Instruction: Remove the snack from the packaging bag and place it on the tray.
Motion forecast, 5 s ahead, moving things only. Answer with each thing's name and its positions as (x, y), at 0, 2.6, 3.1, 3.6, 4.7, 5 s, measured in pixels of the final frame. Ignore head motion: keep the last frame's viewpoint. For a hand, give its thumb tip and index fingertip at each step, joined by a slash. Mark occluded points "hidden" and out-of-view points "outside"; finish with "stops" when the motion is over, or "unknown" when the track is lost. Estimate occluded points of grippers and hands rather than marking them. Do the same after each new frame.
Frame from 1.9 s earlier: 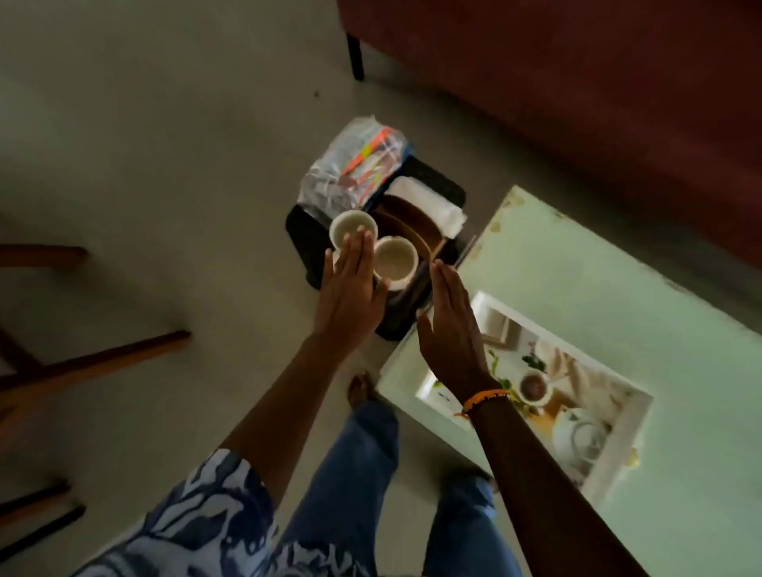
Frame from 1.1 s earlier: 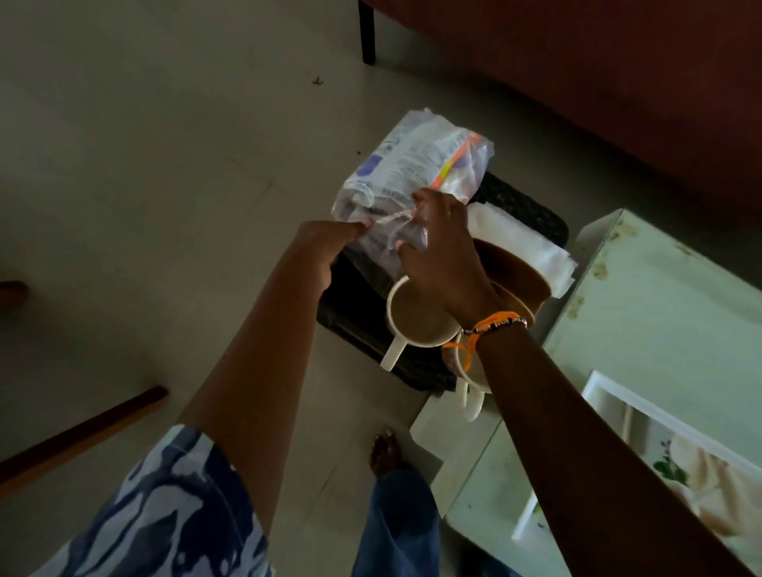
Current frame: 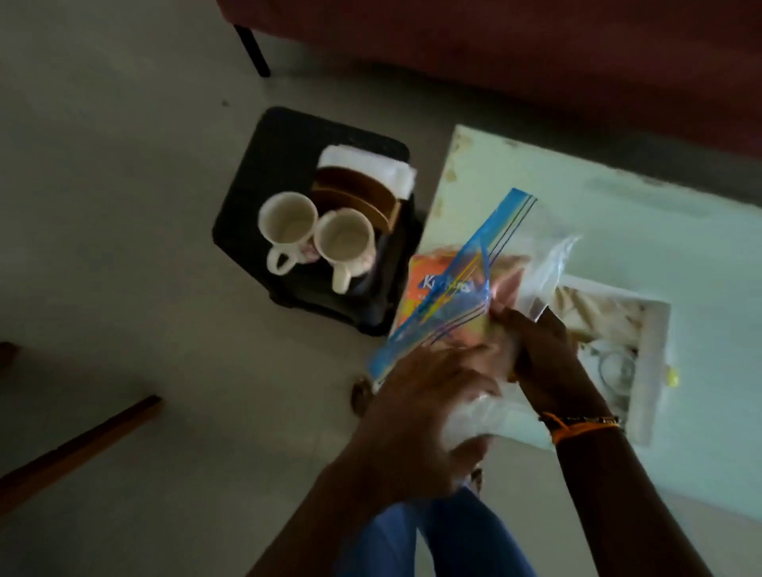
clear zip bag with blue seal: (476, 303) (607, 506) (605, 463) (627, 468) (576, 496) (591, 486)
left hand: (486, 433)/(495, 394) (594, 512)/(591, 558) (613, 478)/(615, 506) (612, 475)/(617, 509) (532, 491)/(530, 505) (576, 492)/(566, 502)

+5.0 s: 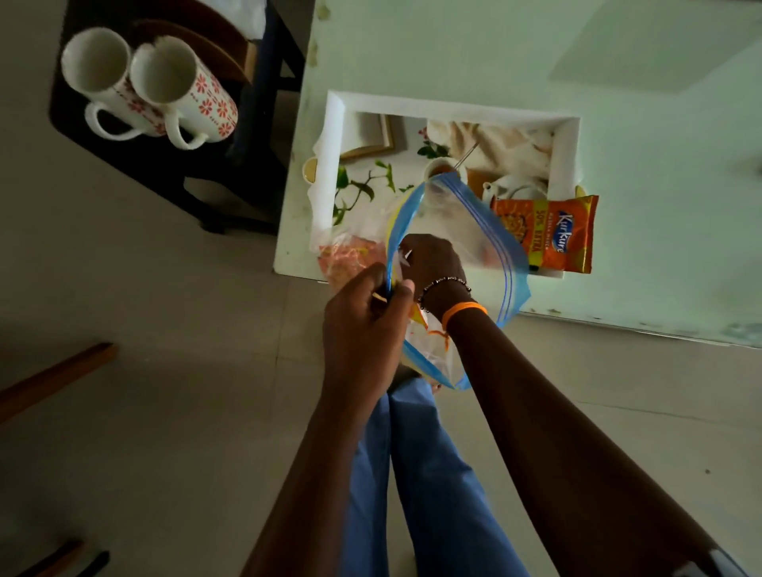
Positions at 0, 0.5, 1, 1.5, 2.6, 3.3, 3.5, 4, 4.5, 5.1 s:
clear zip bag with blue seal: (429, 271) (436, 247) (460, 225) (460, 222) (371, 236) (295, 218) (328, 208) (348, 205) (343, 194) (305, 243)
orange Kurkure snack packet: hidden (550, 189) (562, 159) stops
orange Kurkure snack packet: hidden hidden hidden hidden (352, 246) (337, 206) (436, 144) (471, 129) (453, 123) (453, 123)
orange Kurkure snack packet: hidden hidden hidden hidden hidden hidden (256, 226) (269, 214) (268, 210) (271, 254)
left hand: (410, 278)/(408, 296) (428, 240)/(424, 258) (449, 226)/(450, 241) (444, 225)/(449, 241) (311, 249)/(308, 274) (295, 233)/(297, 255) (330, 218)/(327, 239) (345, 213)/(341, 227) (348, 206)/(342, 223) (288, 274)/(291, 290)
right hand: (400, 254)/(401, 253) (573, 183)/(567, 182) (576, 183)/(588, 180) (540, 191)/(528, 169) (362, 237)/(367, 216) (341, 212)/(350, 203) (456, 148)/(453, 134) (492, 139)/(490, 130) (507, 116)/(495, 104) (313, 276)/(328, 244)

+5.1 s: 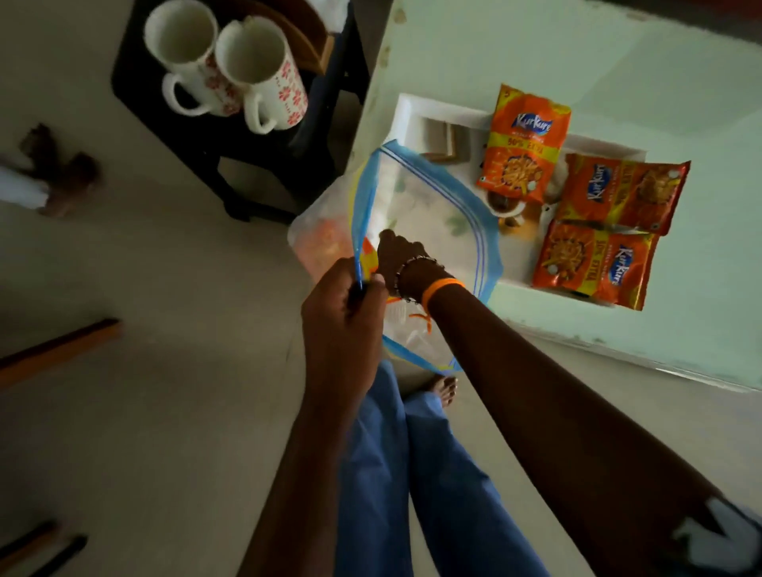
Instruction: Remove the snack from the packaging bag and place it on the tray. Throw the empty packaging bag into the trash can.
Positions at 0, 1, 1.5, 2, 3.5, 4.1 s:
clear zip bag with blue seal: (399, 244) (363, 254) (385, 251) (381, 255) (525, 280) (639, 263)
orange Kurkure snack packet: (333, 250) (535, 215) (511, 249) (485, 251) (509, 248) (509, 248)
left hand: (377, 273)/(378, 291) (350, 265)/(352, 280) (384, 264)/(383, 273) (381, 268)/(381, 277) (457, 243)/(466, 250) (544, 226)/(607, 169)
right hand: (371, 277)/(386, 246) (556, 226)/(556, 206) (471, 283)/(464, 300) (505, 246)/(512, 200) (632, 246)/(622, 228) (713, 323)/outside

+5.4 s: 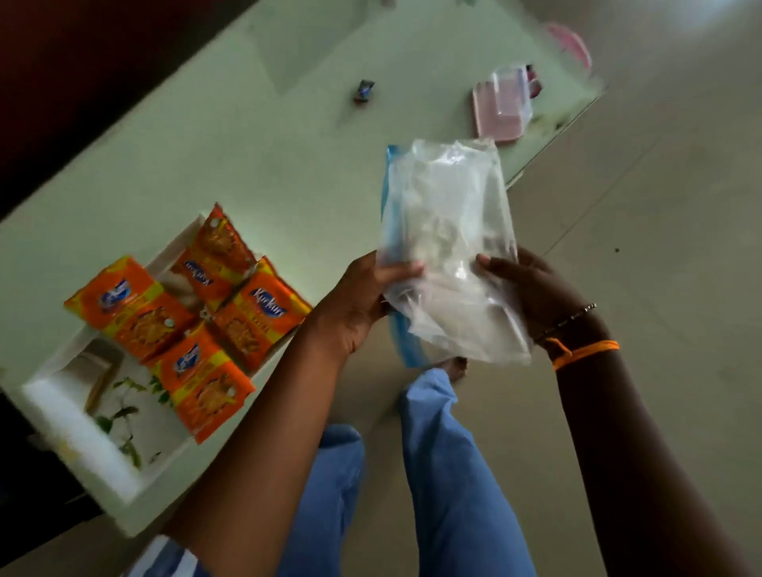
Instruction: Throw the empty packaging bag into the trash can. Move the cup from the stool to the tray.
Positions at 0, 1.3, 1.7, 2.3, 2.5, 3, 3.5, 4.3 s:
clear zip bag with blue seal: (452, 252) (669, 1) (560, 57) outside outside hidden hidden hidden
left hand: (425, 266)/(431, 250) outside outside outside outside (329, 265)/(328, 243) (162, 515)/(153, 514) outside
right hand: (474, 267)/(468, 252) outside (565, 53)/(577, 37) outside outside (344, 211)/(345, 215) (155, 473)/(143, 496) outside

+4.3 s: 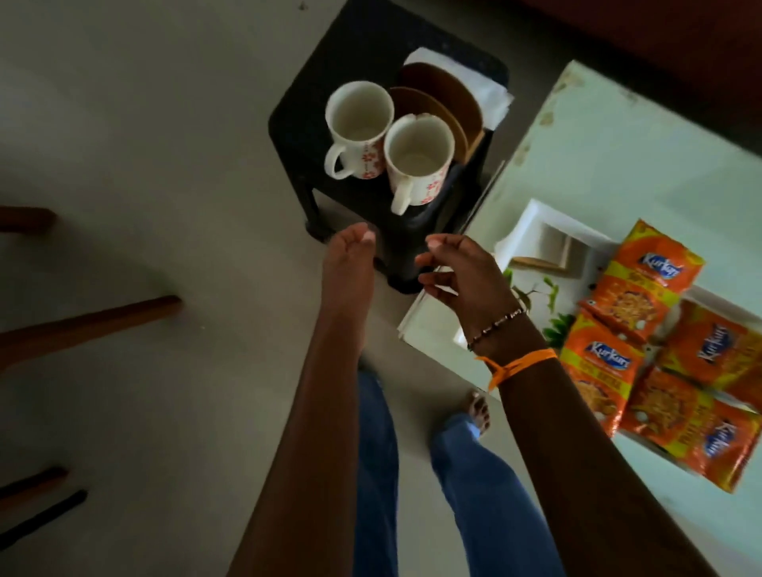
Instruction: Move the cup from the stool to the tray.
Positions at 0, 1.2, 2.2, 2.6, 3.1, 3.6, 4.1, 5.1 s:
orange Kurkure snack packet: (691, 426) (691, 426) (691, 426) (691, 426) (691, 426) (691, 426) (691, 426) (721, 442)
orange Kurkure snack packet: (720, 351) (720, 351) (720, 351) (720, 351) (720, 351) (720, 351) outside (757, 357)
orange Kurkure snack packet: (643, 282) (643, 282) (643, 282) (643, 282) (643, 282) (643, 282) (677, 294) (677, 293)
orange Kurkure snack packet: (599, 371) (599, 371) (599, 371) (599, 371) (638, 393) (644, 418) (666, 411) (618, 394)
white mug with red flowers: (360, 125) (472, 253) (525, 331) (520, 331) (529, 333) stops
chipped white mug with red flowers: (418, 157) (549, 295) (592, 367) stops
left hand: (370, 233)/(367, 227) (457, 299)/(469, 296) (506, 365)/(509, 371) (507, 363)/(489, 351) (586, 416)/(605, 386) (592, 397)/(605, 377) (661, 427)/(683, 420) (599, 459)/(635, 424)
right hand: (427, 239)/(427, 240) (532, 328)/(518, 337) (560, 397)/(554, 400) (571, 400)/(559, 401) (586, 389)/(620, 351) (648, 345)/(665, 306) (680, 340)/(688, 298) (686, 440)/(688, 401)

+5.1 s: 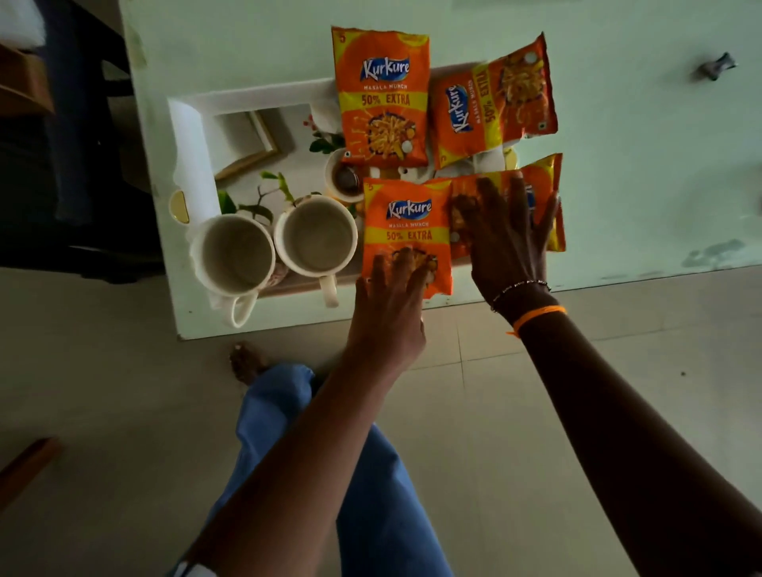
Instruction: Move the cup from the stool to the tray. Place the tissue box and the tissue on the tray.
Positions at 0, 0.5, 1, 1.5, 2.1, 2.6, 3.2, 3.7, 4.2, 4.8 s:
orange Kurkure snack packet: (407, 234) (399, 232) (355, 245) (355, 245) (355, 245) (355, 245) (355, 245) (355, 245) (378, 218) (292, 217)
brown wooden tissue holder: (21, 81) (21, 81) (21, 81) (21, 81) outside (164, 121) (267, 190) (256, 188) (251, 184) (197, 162)
left hand: (416, 310)/(426, 254) (415, 301)/(427, 246) (336, 291)/(332, 237) outside outside outside (212, 211)/(227, 180) (213, 205)/(230, 190) (266, 219)/(284, 175) (123, 165)/(125, 122)
right hand: (477, 233)/(460, 195) (475, 228)/(454, 189) (361, 212)/(344, 175) outside outside (117, 125)/(103, 62) (267, 182)/(253, 144) (274, 173)/(271, 131) (361, 266)/(369, 210) (251, 100)/(235, 87)

